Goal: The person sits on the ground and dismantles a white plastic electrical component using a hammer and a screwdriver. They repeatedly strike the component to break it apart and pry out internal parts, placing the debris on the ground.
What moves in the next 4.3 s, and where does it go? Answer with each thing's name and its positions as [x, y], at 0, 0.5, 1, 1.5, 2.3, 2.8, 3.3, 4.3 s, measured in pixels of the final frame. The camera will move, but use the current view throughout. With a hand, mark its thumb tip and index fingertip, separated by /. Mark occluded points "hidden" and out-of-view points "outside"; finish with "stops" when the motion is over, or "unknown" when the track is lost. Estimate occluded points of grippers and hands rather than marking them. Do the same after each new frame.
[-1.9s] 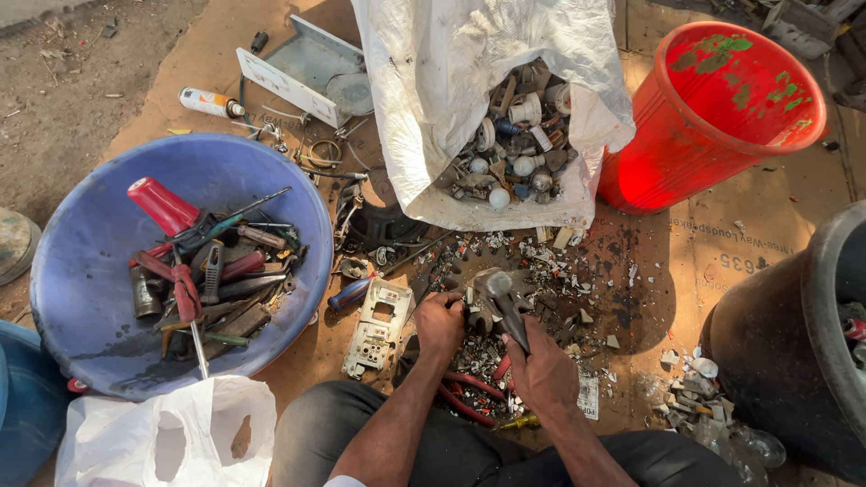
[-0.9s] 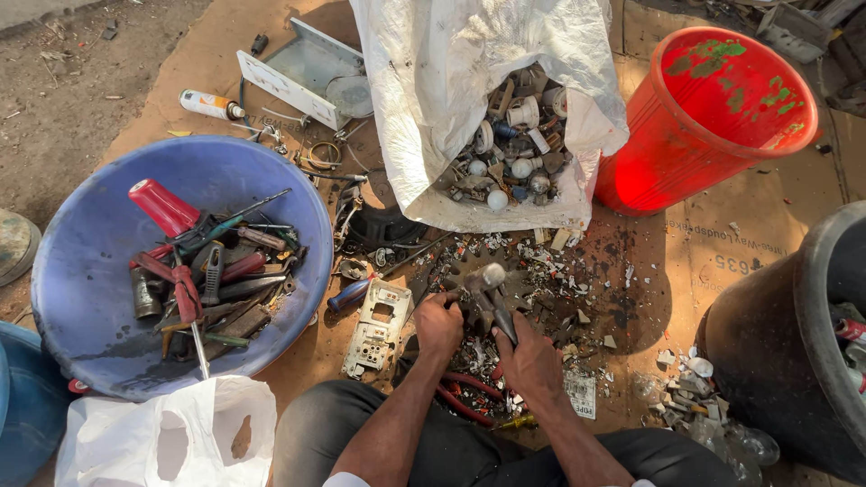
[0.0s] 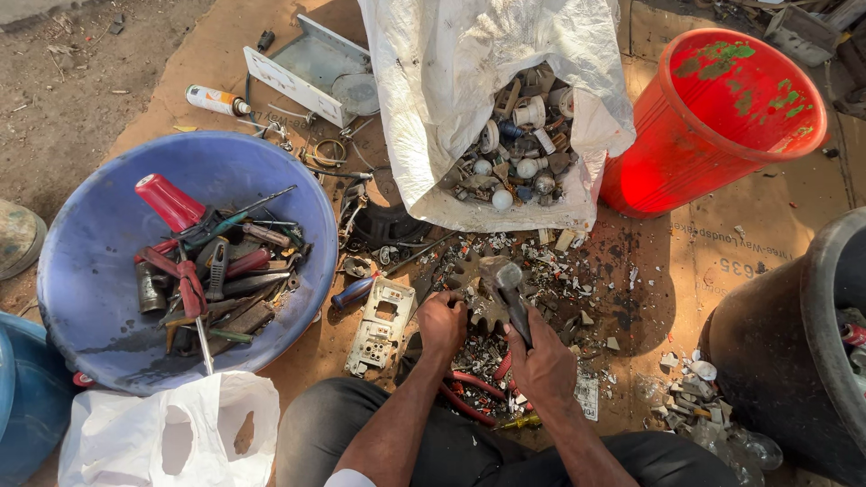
metal hammer with dark handle: [514, 303] [498, 306] [503, 308] [517, 318] [523, 322] stops
small electrical component: [455, 302] [455, 303] [456, 304] [458, 302] [496, 328] [500, 328] stops
left hand: [460, 303]/[460, 301] [461, 305]/[464, 300] [463, 305]/[464, 304] [464, 308]/[455, 296] [486, 330]/[494, 321] [492, 329]/[496, 319] [496, 326]/[503, 319] [497, 321]/[507, 323]
right hand: [506, 329]/[523, 306] [500, 334]/[516, 306] [495, 325]/[512, 299] [507, 331]/[507, 332] [499, 343]/[502, 318] [509, 332]/[507, 322] stops

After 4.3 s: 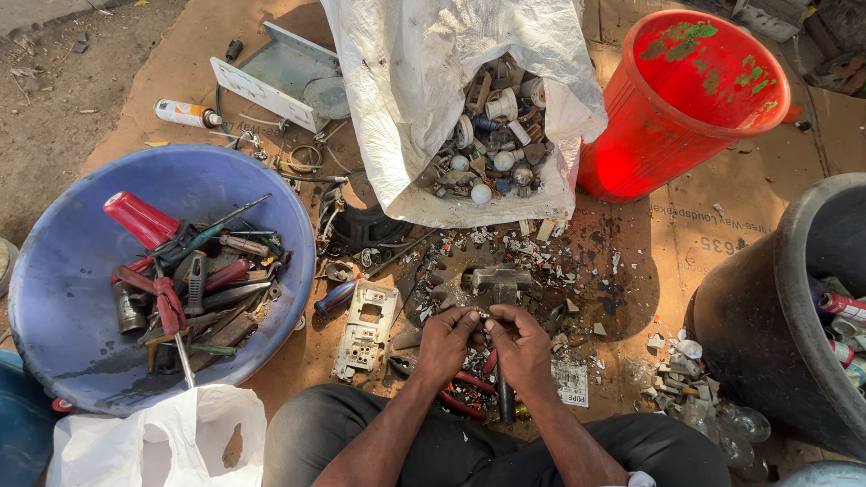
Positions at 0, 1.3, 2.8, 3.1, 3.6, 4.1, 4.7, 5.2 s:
thin yellow screwdriver: [521, 410] [521, 410] hidden [515, 358] [469, 313] [467, 309] [476, 319] [480, 324]
small electrical component: [483, 317] [475, 316] [420, 289] [438, 296] [436, 282] [443, 283] [449, 287] [452, 291]
left hand: [476, 315]/[487, 316] [472, 314]/[484, 306] [409, 288]/[419, 277] [428, 294]/[439, 283] [427, 280]/[438, 270] [434, 282]/[444, 271] [443, 288]/[453, 277] [447, 291]/[457, 279]
right hand: [490, 323]/[491, 313] [702, 394]/[700, 390] [520, 407]/[516, 389] [517, 370]/[515, 370] [477, 323]/[465, 314] [477, 322]/[464, 313] [484, 320]/[461, 321] [488, 320]/[465, 332]

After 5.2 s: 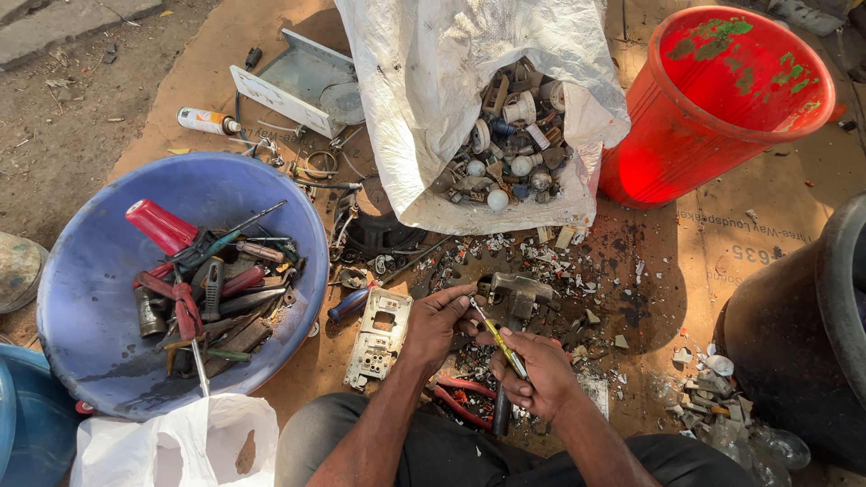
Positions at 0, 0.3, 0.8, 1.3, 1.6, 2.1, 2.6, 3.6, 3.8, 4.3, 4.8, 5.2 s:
thin yellow screwdriver: [498, 338] [499, 339] [489, 333] [492, 340] [487, 339] [486, 337] [488, 345] [482, 335] stops
left hand: [465, 299]/[475, 287] [468, 303]/[477, 290] [469, 306]/[478, 295] [464, 311]/[474, 300] [465, 311]/[474, 300] [462, 310]/[473, 299] [457, 305]/[468, 291] [463, 311]/[470, 300] stops
right hand: [507, 331]/[483, 342] [509, 330]/[483, 341] [496, 344]/[481, 338] [499, 342]/[480, 349] [489, 347]/[479, 341] [484, 352]/[486, 337] [497, 333]/[478, 347] [488, 346]/[478, 343] [487, 345]/[483, 334] [482, 346]/[473, 352] [479, 347]/[484, 334] [477, 344]/[479, 362]

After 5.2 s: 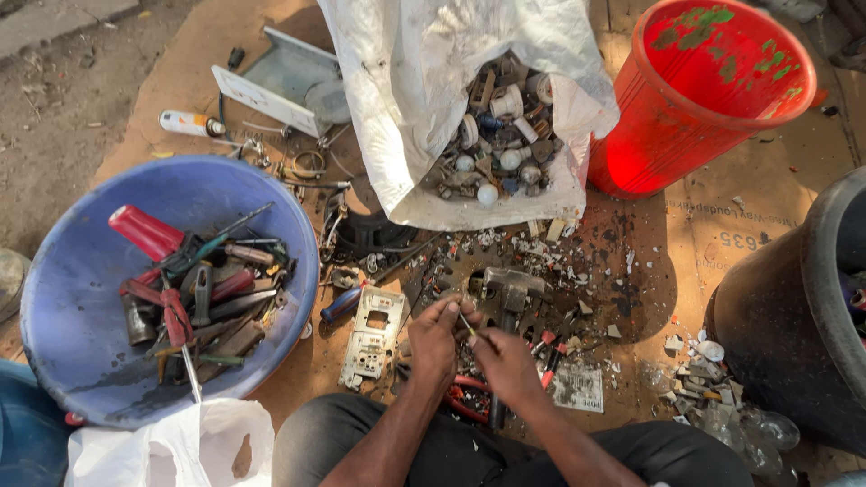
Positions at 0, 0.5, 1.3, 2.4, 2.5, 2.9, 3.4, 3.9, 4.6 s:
metal hammer with dark handle: [509, 311] [509, 311] [513, 333] [483, 319] [482, 323] [471, 326] [479, 322] [473, 326] [465, 325]
thin yellow screwdriver: [472, 333] [477, 359] [484, 401] stops
small electrical component: [457, 308] [409, 275] [446, 297] stops
left hand: [454, 304]/[463, 296] [404, 272]/[412, 270] [444, 295]/[448, 290] [448, 302]/[446, 301] [447, 303]/[446, 301] [443, 303]/[447, 300] [446, 305]/[443, 294] [448, 305]/[446, 301] [448, 306]/[447, 301]
right hand: [469, 338]/[473, 357] [454, 390]/[463, 379] [473, 381]/[483, 361] [488, 343]/[503, 322] [487, 345]/[502, 321] [483, 346]/[498, 324] [490, 348]/[514, 330] [489, 347]/[504, 324] [484, 348]/[498, 330]

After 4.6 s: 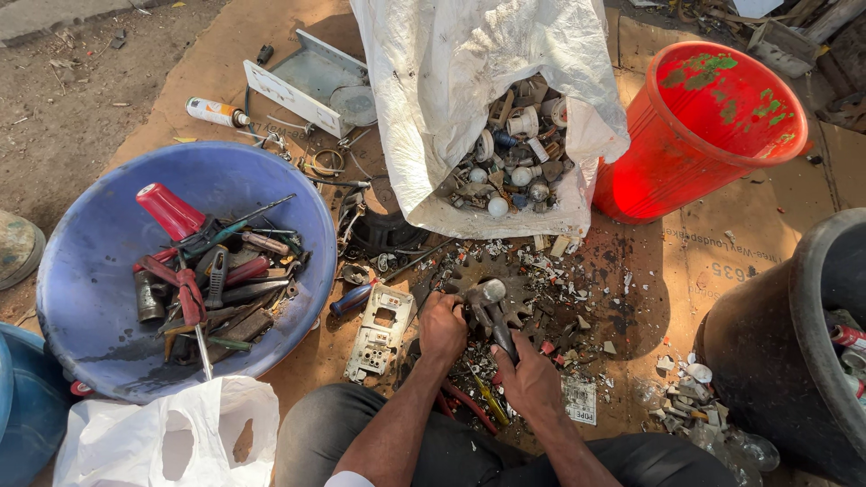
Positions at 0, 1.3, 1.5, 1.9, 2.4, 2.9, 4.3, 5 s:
metal hammer with dark handle: [495, 317] [545, 321] stops
thin yellow screwdriver: [489, 398] [489, 398] [489, 398] [489, 398] [489, 398] hidden [487, 336] [498, 350]
small electrical component: [461, 304] [501, 350] [499, 347] [507, 343] [497, 348] [468, 310] stops
left hand: [460, 307]/[459, 303] [501, 347]/[505, 331] [501, 347]/[503, 338] [489, 353]/[502, 333] [493, 347]/[498, 342] [465, 311]/[474, 307] [460, 306]/[472, 299] [464, 305]/[475, 297]
right hand: [495, 348]/[508, 333] [505, 349]/[499, 355] [504, 348]/[497, 352] [507, 350]/[510, 349] [501, 349]/[501, 344] [474, 418]/[481, 404] [503, 345]/[485, 336] [505, 340]/[486, 337]

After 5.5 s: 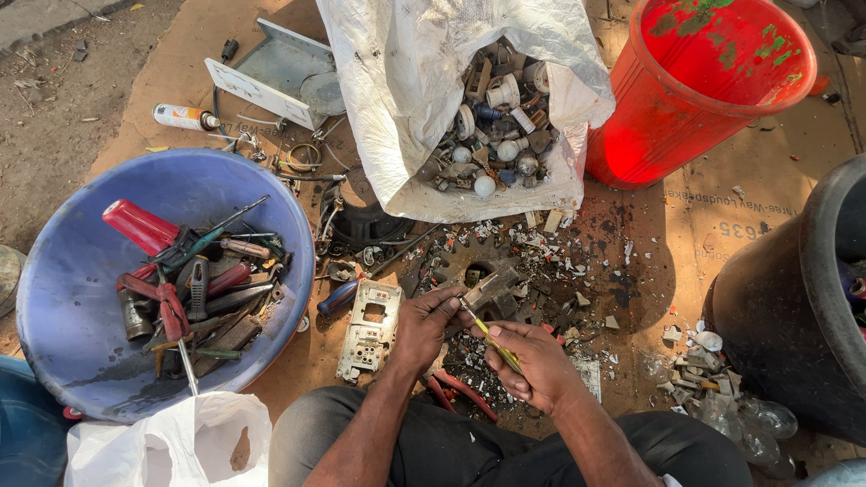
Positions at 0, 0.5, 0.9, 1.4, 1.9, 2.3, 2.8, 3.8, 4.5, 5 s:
thin yellow screwdriver: [491, 340] [491, 338] [479, 331] [480, 332] [474, 331] [471, 328] [464, 330] [471, 347] [474, 344] [475, 339]
small electrical component: [459, 299] [460, 302] [460, 308] [459, 309] [455, 309] [455, 311] [451, 314] [454, 323] [459, 322] [460, 316]
left hand: [456, 301]/[463, 289] [457, 304]/[466, 292] [457, 309]/[467, 299] [455, 310]/[465, 300] [454, 309]/[463, 299] [454, 311]/[464, 302] [450, 312]/[459, 305] [451, 320]/[459, 315] [458, 323]/[464, 316] [458, 317]/[466, 308]
right hand: [497, 329]/[477, 336] [500, 329]/[476, 335] [489, 339]/[474, 331] [484, 347]/[480, 324] [479, 346]/[472, 326] [481, 351]/[479, 326] [479, 345]/[478, 327] [471, 355]/[483, 349] [481, 349]/[482, 343] [484, 342]/[474, 344]

